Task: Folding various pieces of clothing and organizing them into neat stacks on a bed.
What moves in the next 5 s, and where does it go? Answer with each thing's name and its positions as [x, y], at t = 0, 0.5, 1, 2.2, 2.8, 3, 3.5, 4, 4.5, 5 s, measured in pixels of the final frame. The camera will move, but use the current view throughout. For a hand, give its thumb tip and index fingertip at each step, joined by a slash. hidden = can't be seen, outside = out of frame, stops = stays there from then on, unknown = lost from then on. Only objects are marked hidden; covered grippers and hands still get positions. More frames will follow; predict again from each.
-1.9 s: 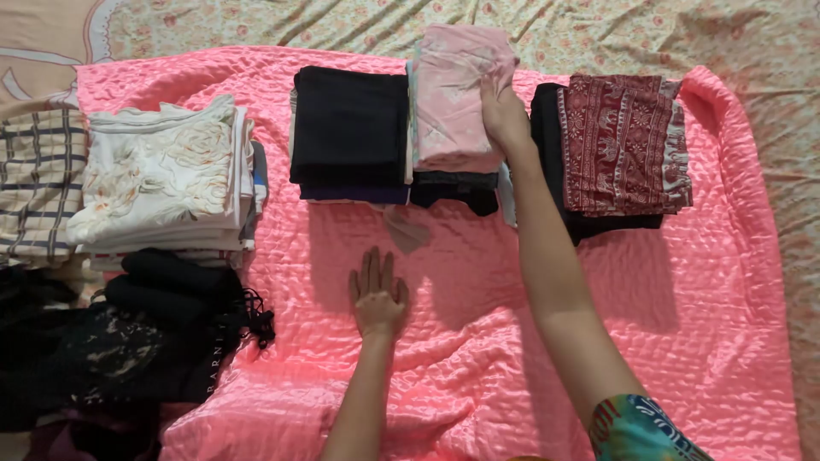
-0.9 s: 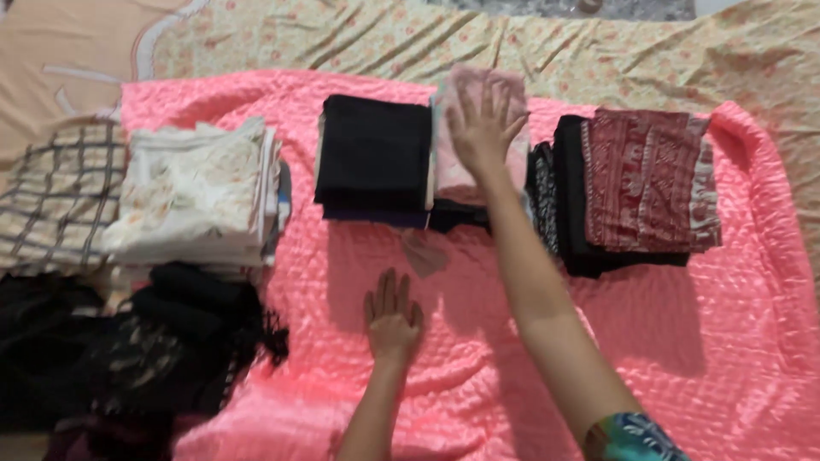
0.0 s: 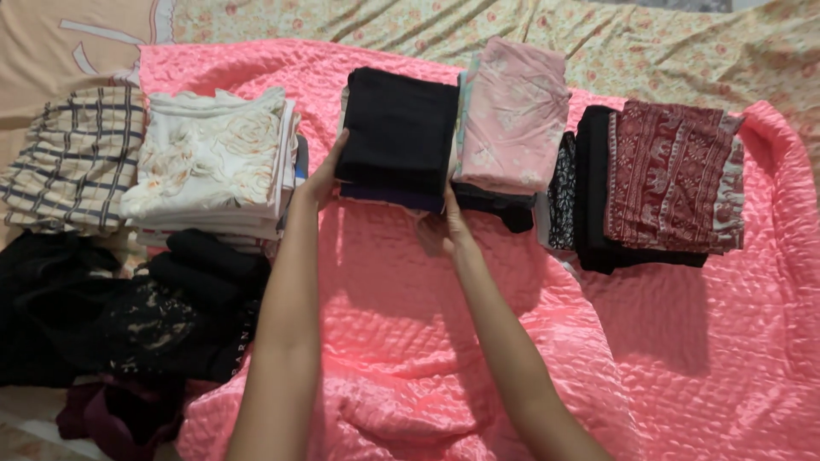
black folded garment: [398, 128] [398, 131] [382, 209] [378, 304] [367, 306] [362, 306] [358, 302] [435, 261] [353, 378] [364, 317]
blue jersey with white stripes: [391, 199] [386, 199] [369, 284] hidden hidden hidden hidden hidden hidden hidden
left hand: [343, 136]/[361, 153] [356, 142]/[369, 155] [330, 220]/[346, 225] [383, 299]/[369, 260] [318, 340]/[304, 334] [317, 339]/[309, 334] [313, 355]/[293, 338] [322, 346]/[317, 339] [275, 330]/[336, 302] [309, 310]/[321, 282]
right hand: [449, 182]/[429, 194] [438, 184]/[428, 179] [423, 267]/[414, 257] [374, 309]/[379, 268] [355, 342]/[352, 301] [346, 378]/[332, 318] [352, 353]/[336, 311] [466, 278]/[459, 251] [427, 387]/[391, 393] [418, 334]/[460, 263]

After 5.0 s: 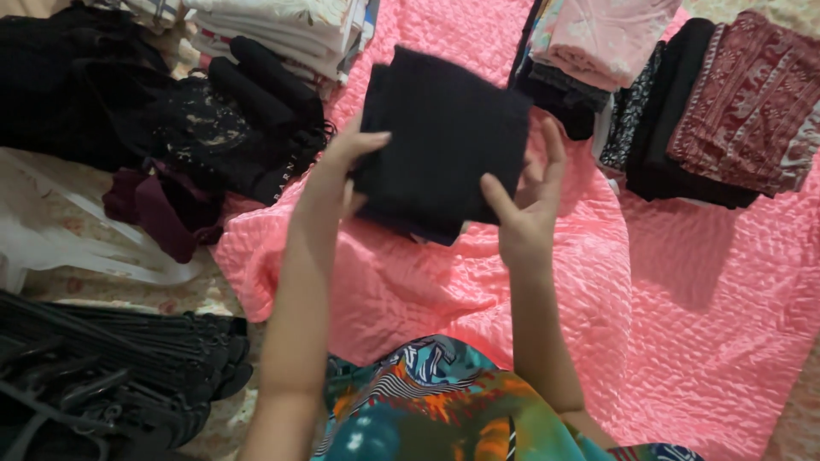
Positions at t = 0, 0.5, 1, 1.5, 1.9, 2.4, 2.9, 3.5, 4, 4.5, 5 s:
black folded garment: [442, 138] [433, 161] [423, 159] [429, 145] [437, 147] [425, 141] [424, 145] [436, 157] [595, 297] [599, 316] [608, 327]
cream smiley-face shirt: hidden hidden hidden [396, 201] [410, 205] [382, 197] [396, 204] [417, 216] [555, 259] [588, 274] [588, 274]
blue jersey with white stripes: hidden hidden hidden [415, 211] [415, 211] [415, 211] [415, 211] [415, 211] [415, 211] [415, 211] [448, 178]
left hand: [378, 134]/[392, 116] [377, 154]/[371, 133] [355, 183]/[342, 181] [355, 179]/[355, 174] [361, 105]/[415, 101] [405, 101]/[414, 106] [373, 178]/[348, 164] [391, 200]/[416, 181] [529, 259]/[558, 261] [473, 232]/[474, 215] [443, 170]/[416, 146]
right hand: [482, 179]/[545, 119] [467, 196]/[480, 165] [421, 217]/[448, 171] [420, 206]/[418, 156] [425, 208]/[422, 159] [393, 202]/[406, 155] [421, 220]/[412, 172] [454, 222]/[437, 177] [575, 360]/[572, 337] [567, 348]/[572, 333] [471, 198]/[491, 179]

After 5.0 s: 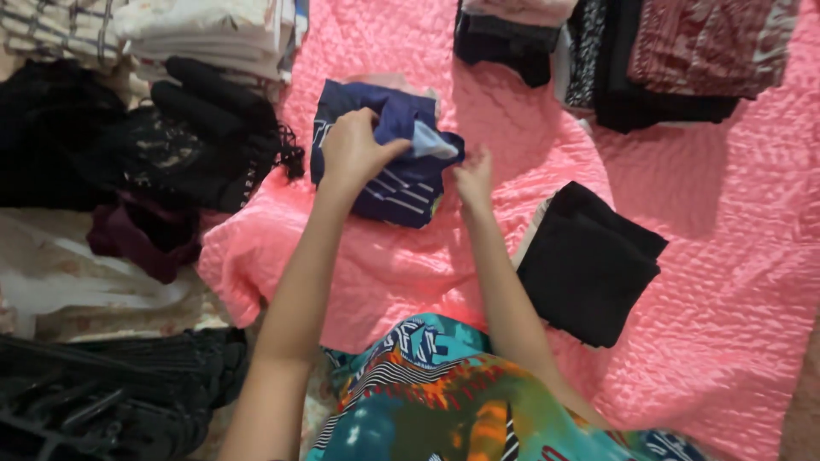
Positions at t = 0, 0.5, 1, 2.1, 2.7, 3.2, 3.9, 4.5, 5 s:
blue jersey with white stripes: [382, 154] [391, 139] [383, 132] [383, 128] [510, 107] [505, 127] stops
left hand: [406, 142]/[375, 123] [329, 74]/[339, 89] [341, 72]/[313, 32] [333, 174]/[364, 159] [440, 86]/[464, 79] [349, 178]/[322, 158] [339, 164]/[341, 158] [353, 143]/[346, 130] [350, 146]/[331, 138]
right hand: [451, 164]/[468, 139] [469, 91]/[464, 91] [448, 113]/[461, 84] [396, 206]/[354, 152] [511, 175]/[479, 134] [450, 175]/[456, 147] [424, 176]/[421, 175] [418, 181]/[423, 178] [368, 202]/[356, 145]

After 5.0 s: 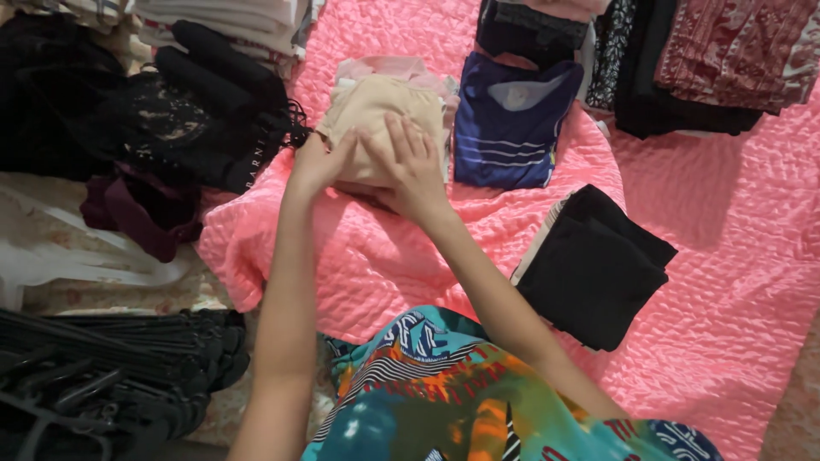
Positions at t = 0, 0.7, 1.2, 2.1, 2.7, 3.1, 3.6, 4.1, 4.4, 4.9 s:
black folded garment: [594, 275] [594, 275] [594, 275] [594, 275] [594, 275] [614, 276] [606, 270] [612, 285] [696, 272] [602, 145]
beige folded garment: [387, 128] [408, 140] [568, 113] [556, 129] stops
left hand: [356, 132]/[336, 122] [324, 127]/[375, 116] [519, 109]/[527, 97] [369, 179]/[358, 153] [454, 232]/[453, 217] [477, 232]/[476, 216] [558, 285]/[552, 253] [605, 291]/[602, 252] [696, 264]/[718, 199] [582, 132]/[590, 67]
right hand: [372, 192]/[364, 132] [408, 183]/[395, 130] [542, 180]/[552, 135] [559, 222]/[568, 206] [514, 232]/[529, 212] [604, 271]/[623, 258] [624, 299]/[652, 295] [623, 310]/[644, 302] [738, 327]/[711, 280] [652, 177]/[645, 147]

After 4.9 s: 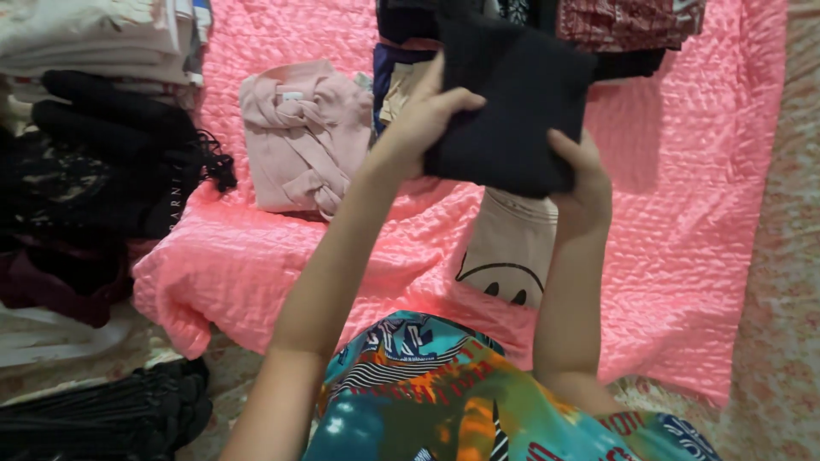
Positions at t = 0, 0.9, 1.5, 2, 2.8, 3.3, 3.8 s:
black folded garment: [510, 109] [440, 91] stops
pink tie-neck blouse: [305, 136] [305, 136] [298, 131] [301, 133] [478, 139] [589, 249] [596, 227]
left hand: [478, 103]/[473, 36] [329, 135]/[324, 119] [332, 218]/[345, 210] [247, 153]/[276, 129] [397, 116]/[392, 80] [539, 253]/[525, 217] [544, 236]/[515, 206]
right hand: [556, 132]/[547, 103] [470, 112]/[483, 94] [339, 161]/[340, 177] [356, 142]/[343, 155] [510, 215]/[500, 194] [591, 296]/[572, 282] [597, 268]/[595, 263]

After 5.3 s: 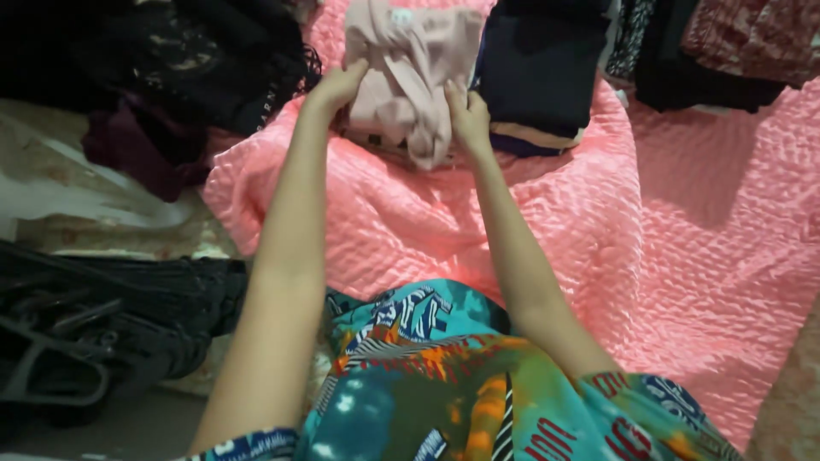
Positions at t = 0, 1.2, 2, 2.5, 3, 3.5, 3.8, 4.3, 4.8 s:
black folded garment: [538, 74] [538, 74] [538, 74] [538, 74] [542, 63] [552, 57] [553, 67] [558, 42] [671, 96]
cream smiley-face shirt: [378, 143] [396, 137] [396, 137] [396, 137] [396, 137] [396, 137] [396, 137] [396, 137] hidden
beige folded garment: [536, 136] [536, 136] [536, 136] [536, 136] [536, 136] [522, 126] [527, 131] [531, 106] [541, 98]
pink tie-neck blouse: [407, 77] [411, 71] [412, 64] [416, 52] [405, 76] stops
left hand: [367, 67]/[360, 81] [375, 99]/[386, 85] [369, 81]/[371, 61] [444, 52]/[439, 6] [502, 128]/[504, 102] [496, 129]/[489, 116] [507, 133]/[490, 117] [508, 117]/[504, 116] [531, 88]/[496, 87]
right hand: [449, 83]/[455, 105] [420, 141]/[414, 137] [406, 135]/[398, 99] [426, 141]/[421, 121] [511, 119]/[532, 67] [552, 107]/[560, 66] [564, 113]/[560, 81] [578, 75]/[597, 50] [741, 91]/[750, 79]

